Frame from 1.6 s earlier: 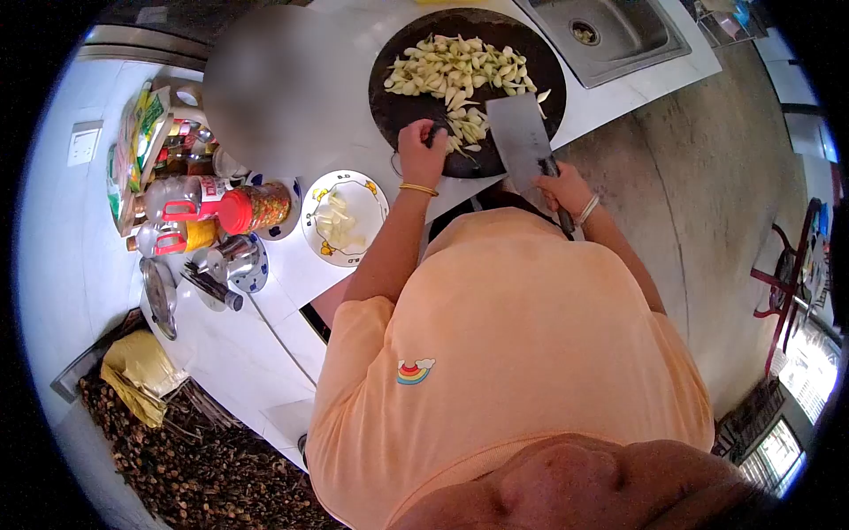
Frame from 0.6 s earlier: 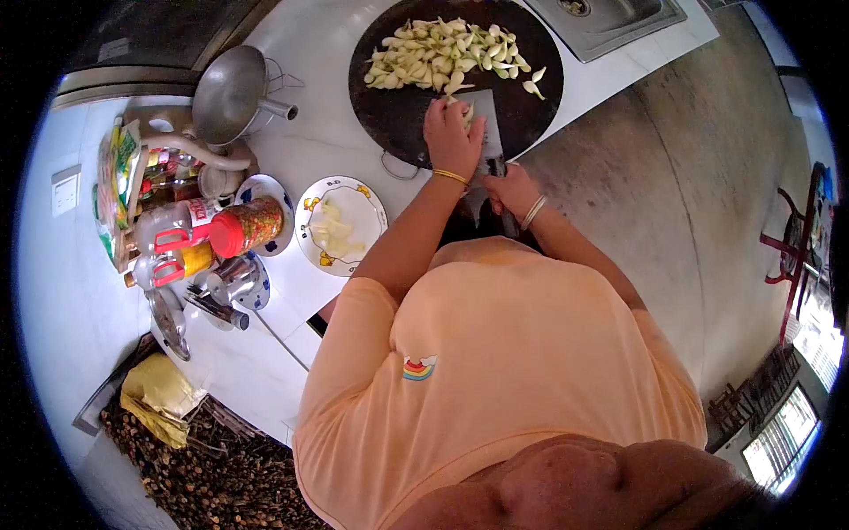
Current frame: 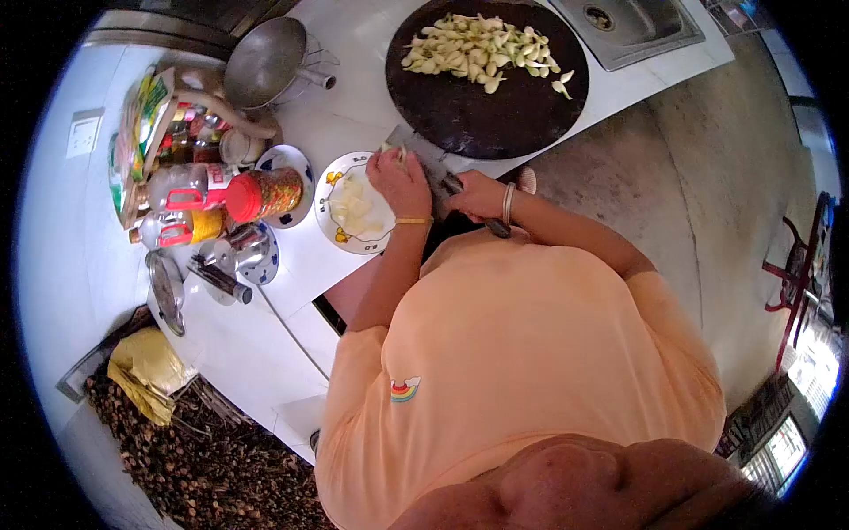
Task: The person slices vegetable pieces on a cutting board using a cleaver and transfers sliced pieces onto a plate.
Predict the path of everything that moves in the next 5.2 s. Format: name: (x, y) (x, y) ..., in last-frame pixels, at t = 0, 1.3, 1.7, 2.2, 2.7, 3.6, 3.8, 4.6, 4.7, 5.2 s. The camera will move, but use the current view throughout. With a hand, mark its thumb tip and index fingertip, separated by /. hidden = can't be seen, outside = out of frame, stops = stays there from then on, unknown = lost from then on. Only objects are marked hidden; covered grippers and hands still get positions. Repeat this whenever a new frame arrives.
steel cleaver with dark handle: (432, 172) (538, 93) (517, 110) (517, 112) (506, 113) (509, 114) (502, 113) (507, 108) (502, 112) (500, 114)
pale green vegetable bulb: hidden (476, 115) (477, 120) (480, 124) (477, 123) (478, 125) (478, 124) (479, 128) (474, 124) (469, 131)
left hand: (413, 156)/(396, 150) (490, 114)/(481, 126) (491, 122)/(489, 138) (494, 126)/(491, 141) (493, 125)/(490, 139) (491, 126)/(489, 139) (491, 126)/(489, 139) (484, 125)/(479, 138) (487, 129)/(482, 144) (485, 131)/(484, 148)
right hand: (447, 204)/(460, 207) (568, 116)/(575, 118) (550, 134)/(557, 126) (553, 132)/(559, 125) (540, 133)/(548, 129) stops

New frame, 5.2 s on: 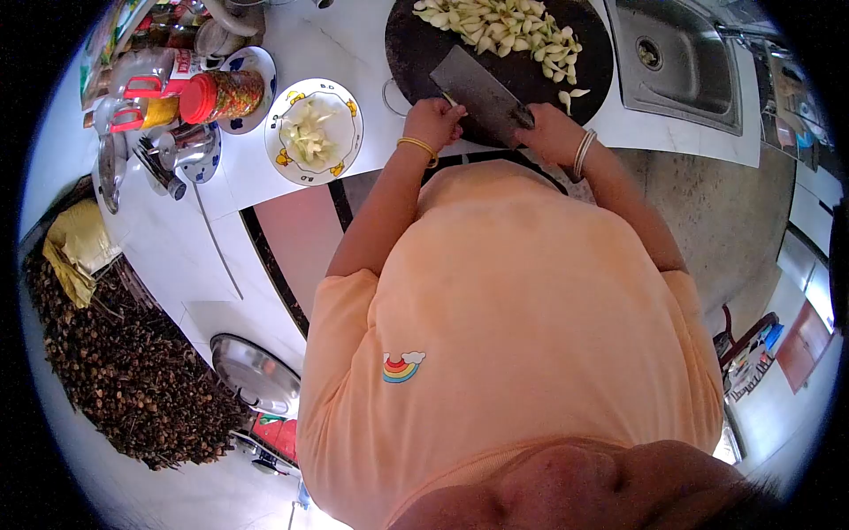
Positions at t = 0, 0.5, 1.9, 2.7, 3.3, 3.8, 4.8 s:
steel cleaver with dark handle: (488, 101) (488, 98) (514, 91) (482, 99) (480, 96) (473, 96) (527, 125)
bunch of pale vegetable slices: hidden hidden (471, 94) hidden hidden hidden (490, 93)
pale green vegetable bulb: hidden hidden (445, 85) (451, 105) (454, 111) hidden hidden
left hand: (465, 108)/(457, 123) (463, 108)/(459, 121) (453, 89)/(441, 82) (457, 109)/(446, 111) (455, 106)/(447, 110) (454, 106)/(446, 109) (499, 104)/(492, 79)
right hand: (517, 136)/(528, 134) (512, 133)/(521, 134) (528, 129)/(534, 136) (509, 138)/(519, 136) (501, 133)/(511, 135) (495, 135)/(507, 135) (526, 165)/(536, 175)

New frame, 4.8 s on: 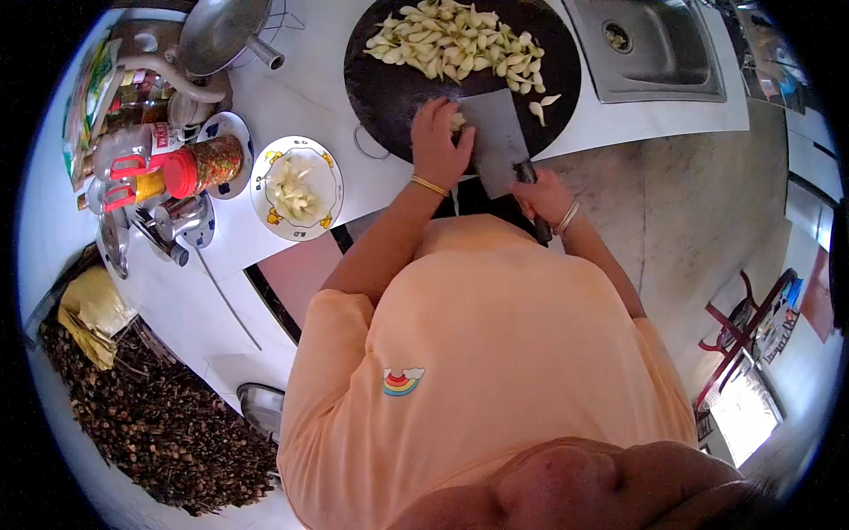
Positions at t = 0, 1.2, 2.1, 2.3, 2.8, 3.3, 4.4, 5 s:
steel cleaver with dark handle: (501, 146) (487, 118) (458, 126) (453, 123) (441, 116) (449, 117) (479, 107) (479, 103)
left hand: (469, 131)/(457, 107) (393, 68)/(383, 52) (426, 126)/(422, 142) (425, 128)/(422, 143) (426, 129)/(425, 142) (427, 127)/(425, 141) (442, 106)/(427, 121) (445, 111)/(430, 118)
right hand: (508, 187)/(520, 196) (498, 164)/(506, 169) (496, 159)/(506, 149) (493, 154)/(503, 143) (479, 147)/(489, 137) (487, 147)/(501, 144) (504, 146)/(517, 141) (517, 136)/(522, 131)

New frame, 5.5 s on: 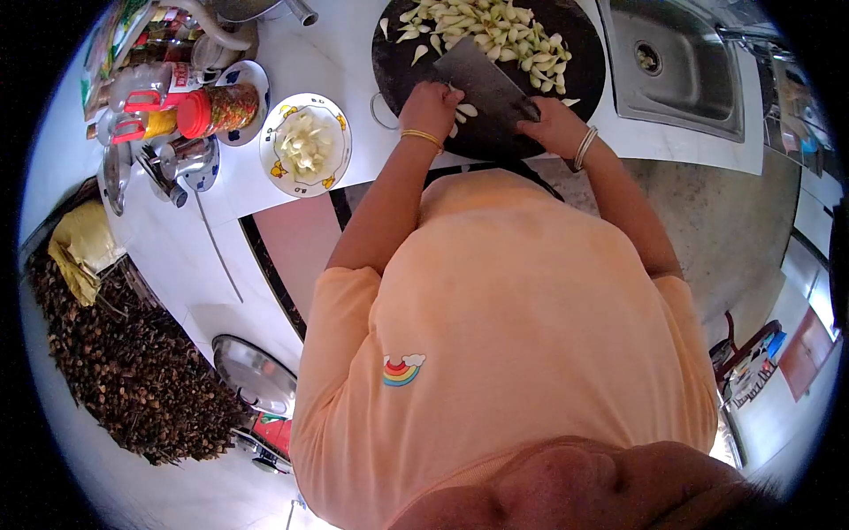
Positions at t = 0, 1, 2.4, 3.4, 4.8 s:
steel cleaver with dark handle: (491, 87) (512, 86) (476, 142) (494, 106) (471, 109)
pale green vegetable bulb: (421, 53) (421, 53) (421, 53) (417, 50) (434, 106)
left hand: (462, 95)/(448, 101) (461, 100)/(445, 92) (470, 120)/(460, 89) (436, 61)/(427, 54) (435, 103)/(430, 116)
right hand: (520, 124)/(527, 120) (536, 124)/(545, 125) (467, 181)/(475, 192) (502, 147)/(513, 155) (501, 143)/(512, 145)

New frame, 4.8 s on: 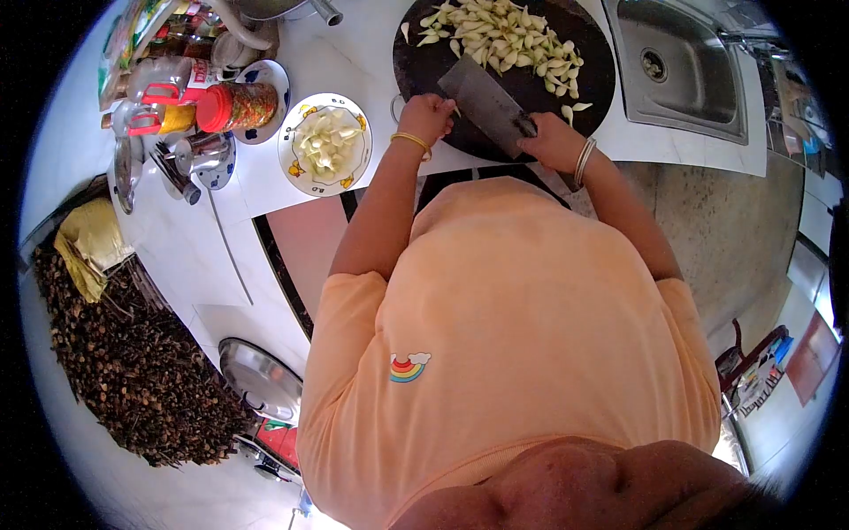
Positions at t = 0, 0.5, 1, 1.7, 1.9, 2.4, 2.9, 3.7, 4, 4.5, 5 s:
steel cleaver with dark handle: (491, 110) (479, 108) (515, 108) (488, 111) (492, 114) (493, 113) (485, 112) (485, 116) (483, 115) (472, 111) (525, 106)
pale green vegetable bulb: (405, 29) (405, 29) (405, 29) (405, 29) (405, 29) (405, 29) (405, 29) (456, 123) (458, 121) (449, 117) hidden
left hand: (455, 105)/(450, 118) (456, 105)/(448, 118) (438, 54)/(420, 57) (463, 111)/(454, 129) (462, 112)/(456, 129) (463, 113)/(457, 128) (465, 111)/(453, 125) (456, 117)/(447, 123) (457, 117)/(447, 130) (455, 117)/(444, 126) (464, 46)/(452, 43)
right hand: (520, 143)/(531, 146) (498, 142)/(508, 147) (529, 147)/(537, 152) (514, 150)/(526, 143) (520, 150)/(532, 146) (518, 150)/(529, 149) (508, 147)/(516, 147) (505, 163)/(517, 157) (508, 154)/(519, 152) (499, 144)/(511, 138) (534, 148)/(544, 153)

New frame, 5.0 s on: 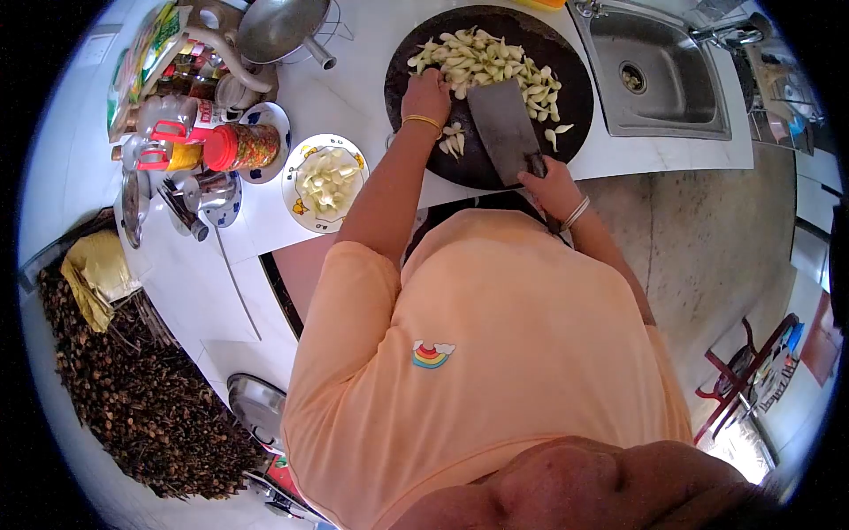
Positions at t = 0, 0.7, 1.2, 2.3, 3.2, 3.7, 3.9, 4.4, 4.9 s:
steel cleaver with dark handle: (508, 134) (461, 148) (450, 145) (456, 144) (446, 144) (445, 147) (438, 145) (486, 129) (460, 137)
left hand: (449, 82)/(438, 80) (435, 152)/(429, 165) (433, 153)/(424, 163) (430, 150)/(420, 161) (428, 153)/(419, 163) (425, 153)/(420, 163) (425, 154)/(418, 161) (438, 123)/(427, 127) (400, 119)/(387, 120)
right hand: (520, 173)/(530, 177) (487, 181)/(497, 179) (476, 179)/(487, 177) (477, 179)/(489, 181) (465, 180)/(478, 181) (465, 183)/(478, 185) (455, 179)/(467, 181) (486, 167)/(495, 174) (470, 174)/(480, 181)

